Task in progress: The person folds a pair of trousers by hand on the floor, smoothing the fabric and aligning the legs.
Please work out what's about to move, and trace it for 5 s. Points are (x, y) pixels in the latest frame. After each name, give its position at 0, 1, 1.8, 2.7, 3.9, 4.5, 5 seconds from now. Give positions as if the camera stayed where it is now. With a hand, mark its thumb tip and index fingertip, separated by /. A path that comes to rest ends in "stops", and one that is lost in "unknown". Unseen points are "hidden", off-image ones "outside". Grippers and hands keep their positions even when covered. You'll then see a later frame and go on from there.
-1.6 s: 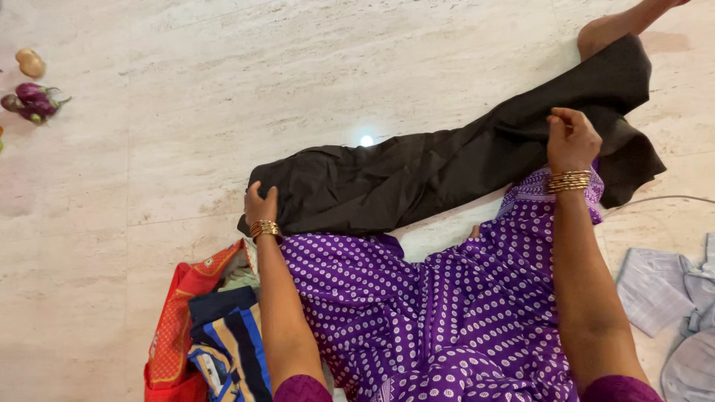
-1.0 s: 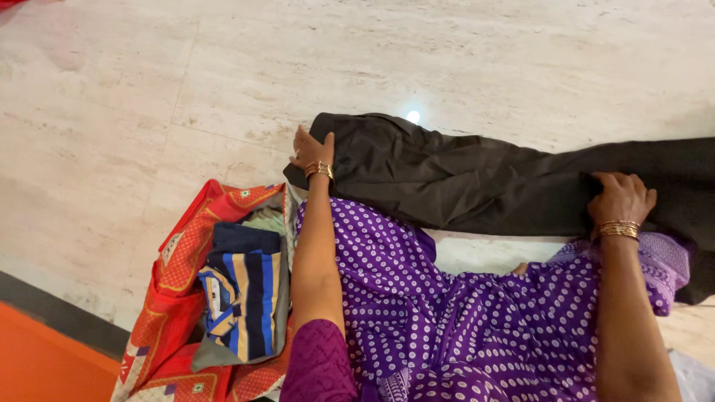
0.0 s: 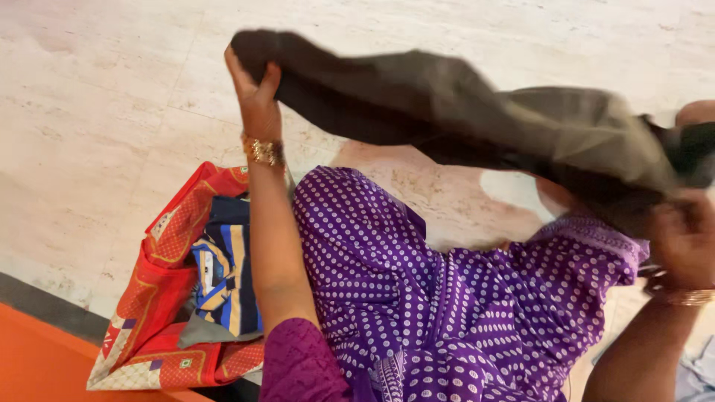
dark trousers: (480, 117) (466, 156) (482, 113) (478, 136) (455, 143) (469, 127) (475, 111)
left hand: (276, 67)/(242, 38) (404, 86)/(376, 61) (367, 126)/(353, 102) (320, 146)/(300, 130) (305, 159)/(297, 153) (403, 114)/(394, 92) (428, 77)/(422, 54)
right hand: (650, 225)/(656, 207) (520, 174)/(546, 149) (527, 197)/(545, 178) (581, 177)/(582, 183) (613, 297)/(608, 281) (554, 149)/(582, 132) (544, 96)/(576, 82)

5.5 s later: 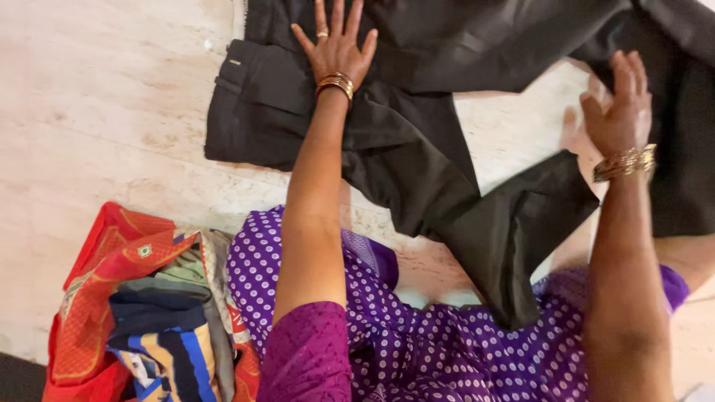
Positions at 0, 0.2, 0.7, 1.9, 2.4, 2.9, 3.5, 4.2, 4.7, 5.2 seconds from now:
dark trousers: (452, 80) (428, 69) (443, 77) (472, 140) (433, 118) (524, 126) (496, 145) (530, 117) (547, 117) (533, 150)
left hand: (372, 30)/outside (340, 34)/outside (291, 145)/(276, 127) (253, 144)/(259, 149) (214, 137)/(227, 141) (222, 149)/(222, 148) (368, 151)/(346, 122) (348, 131)/(324, 108) (349, 132)/(327, 109) (354, 135)/(332, 109)
right hand: (583, 98)/(619, 59) (547, 159)/(592, 133) outside outside outside unknown

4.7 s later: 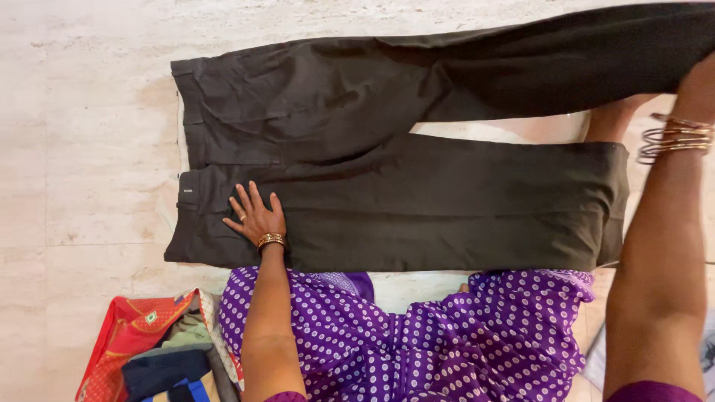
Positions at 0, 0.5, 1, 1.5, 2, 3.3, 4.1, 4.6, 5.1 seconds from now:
dark trousers: (408, 143) (411, 169) (405, 150) (397, 148) (397, 150) (403, 152) (395, 144) (407, 162) (409, 154)
left hand: (272, 195)/(249, 181) (276, 195)/(252, 181) (280, 184)/(255, 171) (306, 126)/(281, 105) (293, 127)/(269, 105) (325, 198)/(309, 174) (323, 197)/(308, 174) (319, 214)/(321, 212) (364, 209)/(361, 185)
right hand: (669, 61)/(690, 45) (573, 118)/(595, 95) (417, 192)/(429, 164) (414, 195)/(426, 168) (408, 200)/(419, 172) (470, 169)/(490, 148) (543, 132)/(537, 133) (573, 131)/(568, 138) (551, 160)/(570, 150)

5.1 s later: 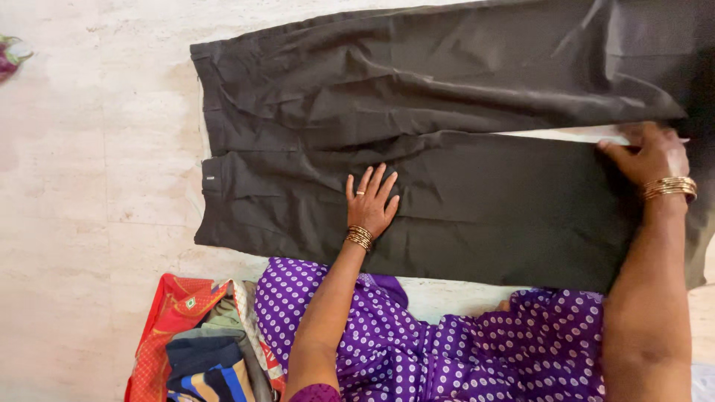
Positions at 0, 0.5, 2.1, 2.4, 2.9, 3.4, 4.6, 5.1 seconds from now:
dark trousers: (447, 140) (442, 145) (452, 149) (451, 147) (458, 145) (454, 143) (433, 156) (429, 154)
left hand: (397, 197)/(394, 173) (373, 176)/(373, 170) (367, 128)/(384, 128) (370, 140)/(383, 140) (376, 144)/(385, 143) (415, 191)/(406, 171) (372, 168)/(355, 144) (365, 168)/(348, 146)
right hand: (613, 145)/(637, 134) (532, 155)/(547, 135) (508, 148)/(536, 134) (642, 126)/(631, 126) (692, 95)/(710, 93) unknown

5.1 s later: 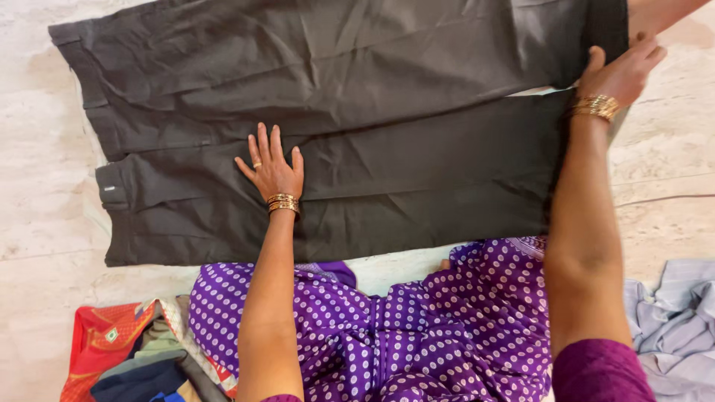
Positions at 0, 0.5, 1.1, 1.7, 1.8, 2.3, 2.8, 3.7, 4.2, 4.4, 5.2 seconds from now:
dark trousers: (357, 128) (376, 126) (350, 123) (366, 131) (361, 136) (344, 147) (339, 125) (405, 109) (393, 98) (398, 90) (387, 102)
left hand: (295, 150)/(273, 127) (304, 147)/(280, 124) (308, 138)/(284, 115) (305, 166)/(280, 143) (292, 180)/(268, 156) (192, 221)/(146, 221) (171, 244)/(143, 245) (297, 192)/(270, 162) (299, 197)/(275, 168) (299, 193)/(278, 167) (298, 193)/(282, 168)

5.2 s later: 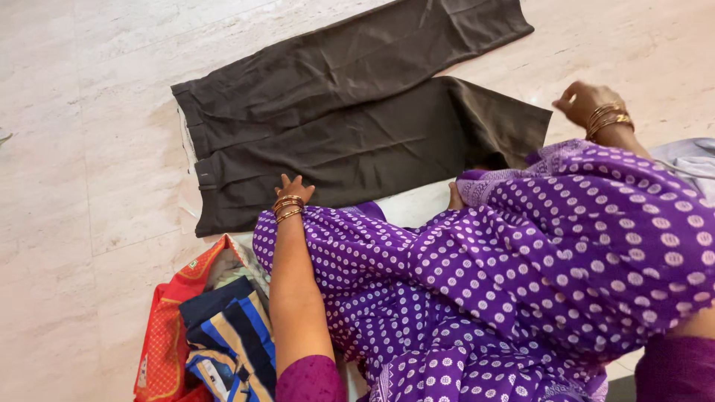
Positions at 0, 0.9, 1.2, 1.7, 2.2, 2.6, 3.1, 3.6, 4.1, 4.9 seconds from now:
dark trousers: (369, 106) (383, 108) (373, 106) (378, 100) (363, 97) (371, 101) (371, 104) (370, 100) (373, 99) (377, 95)
left hand: (314, 187)/(299, 175) (321, 158)/(308, 141) (340, 176)/(326, 156) (361, 177)/(341, 156) (366, 171)/(344, 154) (352, 173)/(330, 159) (359, 160)/(341, 143) (360, 159)/(343, 140) (359, 160)/(342, 141) (354, 152)/(335, 135)
right hand: (555, 103)/(569, 108) (522, 134)/(542, 126) (527, 137)/(554, 146) (538, 92)/(549, 90) (495, 71)/(507, 50) (428, 120)/(440, 99) (417, 77)/(427, 61) (417, 74)/(428, 58) (408, 100)/(419, 79) (451, 85)/(468, 69)

